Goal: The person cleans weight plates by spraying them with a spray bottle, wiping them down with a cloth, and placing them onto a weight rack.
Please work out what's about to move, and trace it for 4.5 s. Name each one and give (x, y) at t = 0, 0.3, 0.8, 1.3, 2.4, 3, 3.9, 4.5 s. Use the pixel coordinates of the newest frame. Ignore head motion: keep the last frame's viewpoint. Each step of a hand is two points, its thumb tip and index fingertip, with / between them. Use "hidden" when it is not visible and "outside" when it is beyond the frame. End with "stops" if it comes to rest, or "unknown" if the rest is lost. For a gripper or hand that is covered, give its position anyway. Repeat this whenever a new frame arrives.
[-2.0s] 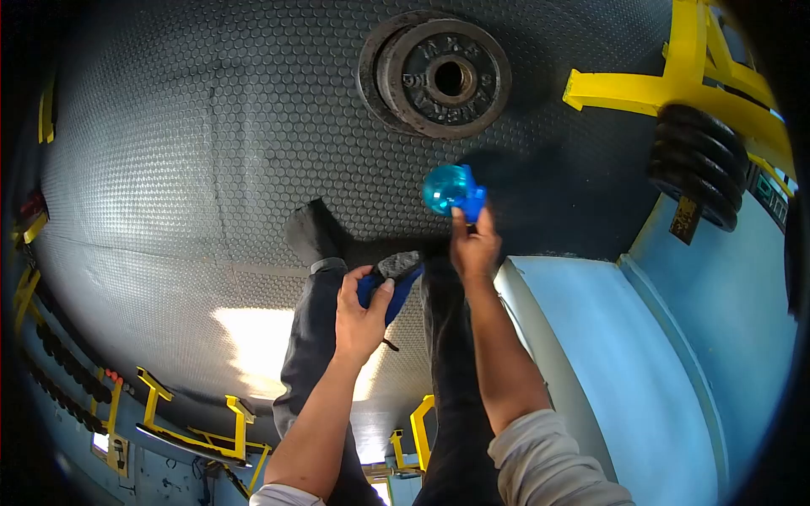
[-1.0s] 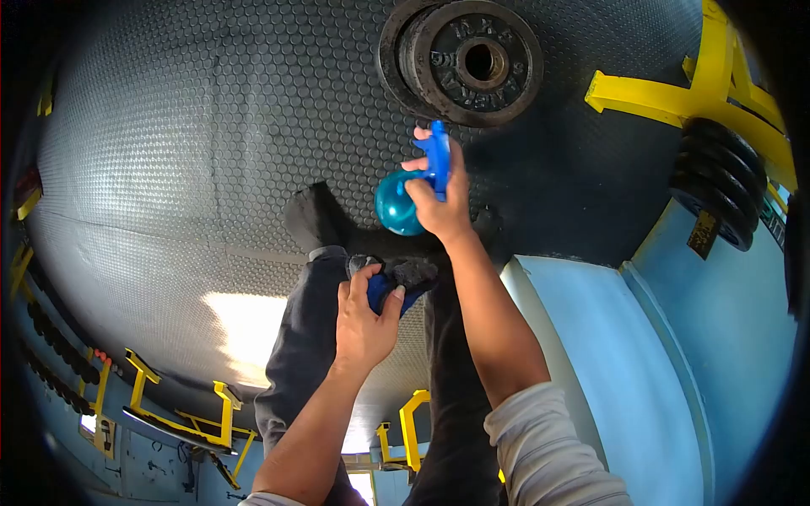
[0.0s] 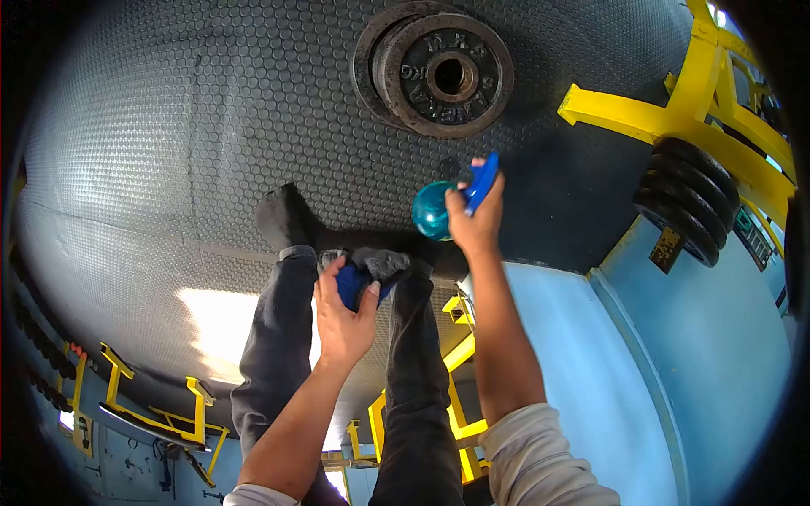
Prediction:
blue spray bottle: (443, 206) (379, 211) (380, 226) stops
blue and grey cloth: (366, 273) (364, 249) (371, 249) (429, 86) (503, 53) (469, 58) (523, 103) (490, 218)
left hand: (372, 288)/(340, 261) (365, 273)/(332, 251) (371, 274)/(342, 256) (377, 289)/(363, 255) (387, 290)/(379, 266) (388, 288)/(380, 267) (369, 280)/(365, 260) (375, 243)/(352, 197)
right hand: (449, 191)/(477, 163) (367, 234)/(392, 203) (405, 277)/(419, 236) (412, 118)/(419, 88) (498, 60)/(516, 64) (468, 74)/(502, 55) (522, 106)/(531, 106) (526, 213)/(522, 214)

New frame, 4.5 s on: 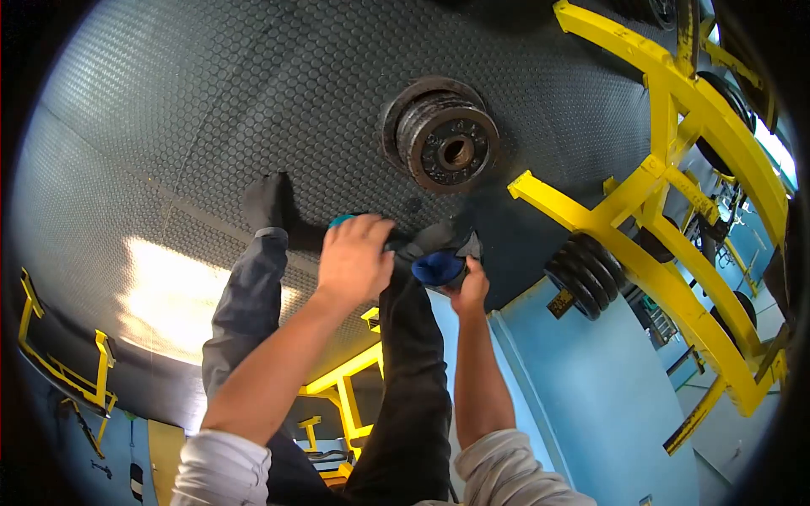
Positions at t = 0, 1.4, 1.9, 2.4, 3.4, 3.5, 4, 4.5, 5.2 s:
blue and grey cloth: (442, 254) (372, 260) (345, 260) (373, 354) (353, 296) (353, 302) (317, 335) (329, 275) (418, 432)
black 5 kg weight plate: (454, 152) (281, 323) (342, 296) (355, 280) (327, 297) (315, 302) (316, 301) (338, 303) (389, 456)
left hand: (384, 255)/(379, 219) (273, 271)/(301, 260) (267, 283)/(340, 279) (356, 310)/(342, 267) (329, 348)/(328, 305) (322, 367)/(318, 318) (331, 341)/(319, 313) (348, 341)/(336, 319) (413, 501)/(386, 459)
right hand: (470, 258)/(463, 257) (350, 298)/(365, 257) (343, 243)/(314, 241) (387, 331)/(369, 318) (345, 331)/(343, 298) (357, 350)/(349, 315) (323, 316)/(308, 324) (334, 279)/(322, 270) (416, 457)/(422, 431)

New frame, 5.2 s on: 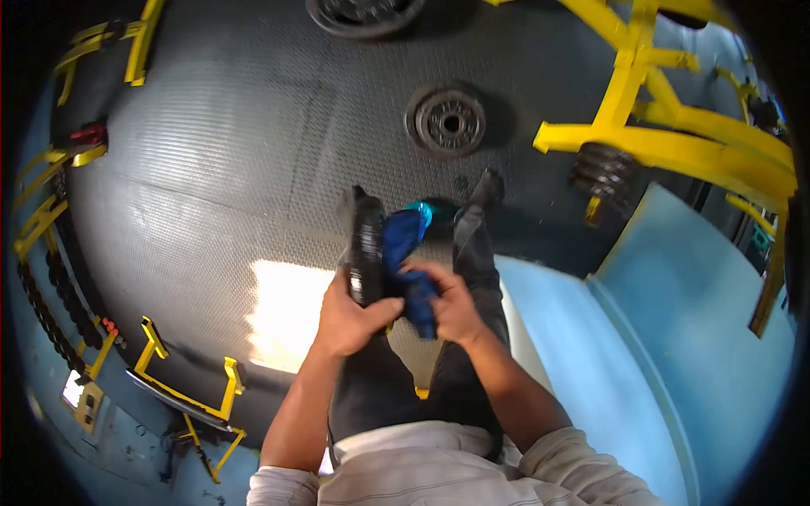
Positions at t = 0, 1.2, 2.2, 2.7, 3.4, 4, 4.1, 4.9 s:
blue and grey cloth: (409, 266) (502, 418) (678, 375) (703, 342) (691, 292) (675, 249) (655, 253) (466, 226)
black 5 kg weight plate: (367, 250) (572, 504) (731, 351) (747, 320) (777, 233) (775, 217) (775, 217) hidden
left hand: (391, 303)/(379, 274) outside (747, 382)/(766, 355) (764, 353)/(779, 328) unknown
right hand: (415, 294)/(412, 265) (517, 419)/(521, 388) (715, 353)/(706, 315) (732, 319)/(723, 280) (764, 239)/(750, 203) (701, 226)/(687, 207) (681, 235)/(660, 217) (470, 232)/(477, 215)

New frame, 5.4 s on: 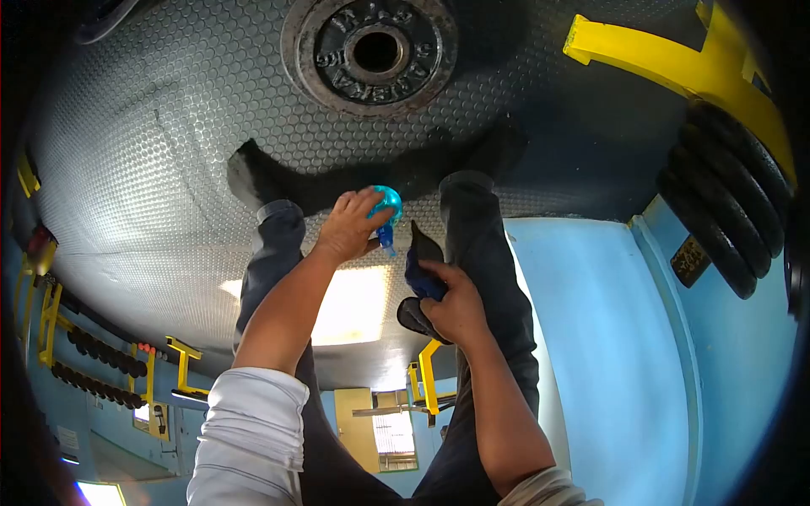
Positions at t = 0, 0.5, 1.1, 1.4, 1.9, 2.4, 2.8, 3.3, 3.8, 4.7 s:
blue spray bottle: (385, 211) (387, 171) (411, 213) (436, 184) (371, 199) (263, 136) (253, 139) stops
blue and grey cloth: (423, 285) (433, 282) (448, 276) (445, 277) (439, 273) (473, 41) (342, 70) (320, 70) (446, 9) (483, 229)
left hand: (374, 242)/(395, 204) (407, 176)/(357, 154) (427, 194)/(406, 151) (455, 155)/(440, 123) (380, 174)/(361, 141) (288, 148)/(230, 130) (260, 175)/(202, 138) (386, 309)/(336, 247) (376, 299)/(343, 245) (381, 107)/(387, 55)
right hand: (429, 300)/(424, 264) (440, 295)/(440, 258) (455, 281)/(459, 249) (453, 280)/(457, 250) (445, 279)/(448, 248) (457, 68)/(466, 50) (371, 131)/(351, 107) (337, 123)/(323, 106) (427, 27)/(443, 19) (505, 245)/(483, 221)

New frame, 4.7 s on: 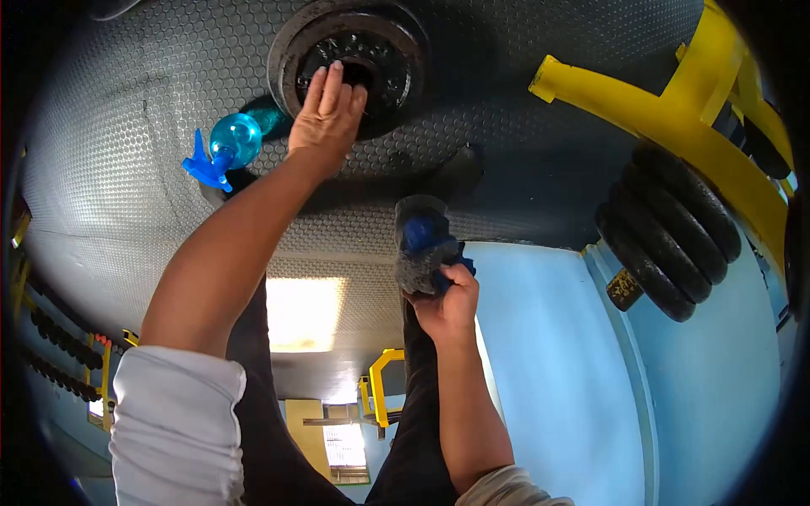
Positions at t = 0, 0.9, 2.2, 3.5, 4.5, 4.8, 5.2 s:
blue and grey cloth: (428, 249) (339, 249) outside outside hidden hidden hidden
black 5 kg weight plate: (354, 76) (309, 290) outside (704, 480) hidden hidden hidden
left hand: (349, 130)/(361, 83) (329, 308)/(334, 304) outside unknown
right hand: (446, 265)/(430, 242) (331, 248)/(303, 249) outside/(454, 484) unknown

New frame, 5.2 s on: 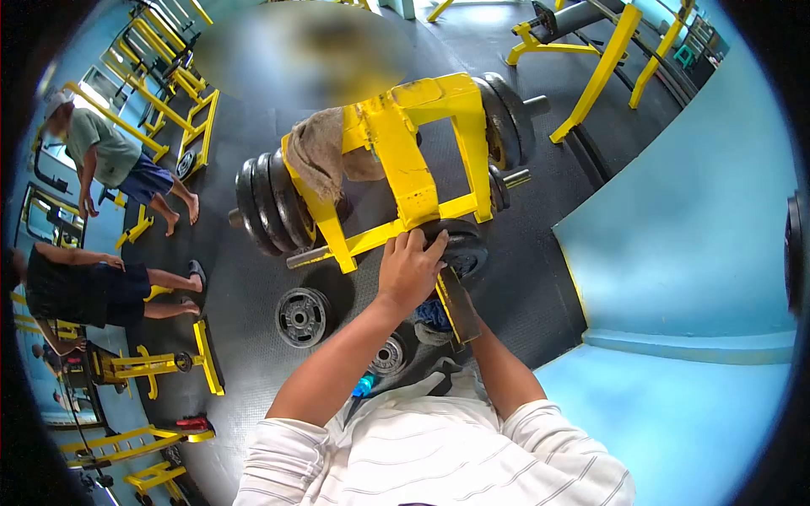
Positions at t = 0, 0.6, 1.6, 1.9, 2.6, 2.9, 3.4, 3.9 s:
blue spray bottle: (363, 385) hidden (379, 387) (407, 395) (402, 377) (394, 377) (380, 386) (348, 381)
blue and grey cloth: (430, 320) (411, 367) (397, 401) (400, 397) (401, 395) (398, 397) (410, 383) (371, 348)
left hand: (440, 266)/(446, 235) (347, 375)/(331, 354) (376, 382)/(367, 375) (405, 384)/(399, 379) (398, 365)/(396, 361) (390, 368)/(385, 365) (384, 383)/(369, 376) (356, 386)/(337, 378)
right hand: (448, 283)/(435, 283) (407, 360)/(416, 345) (398, 402)/(401, 395) (402, 398)/(405, 390) (402, 396)/(405, 389) (401, 397)/(403, 391) (410, 383)/(417, 376) (368, 360)/(364, 347)

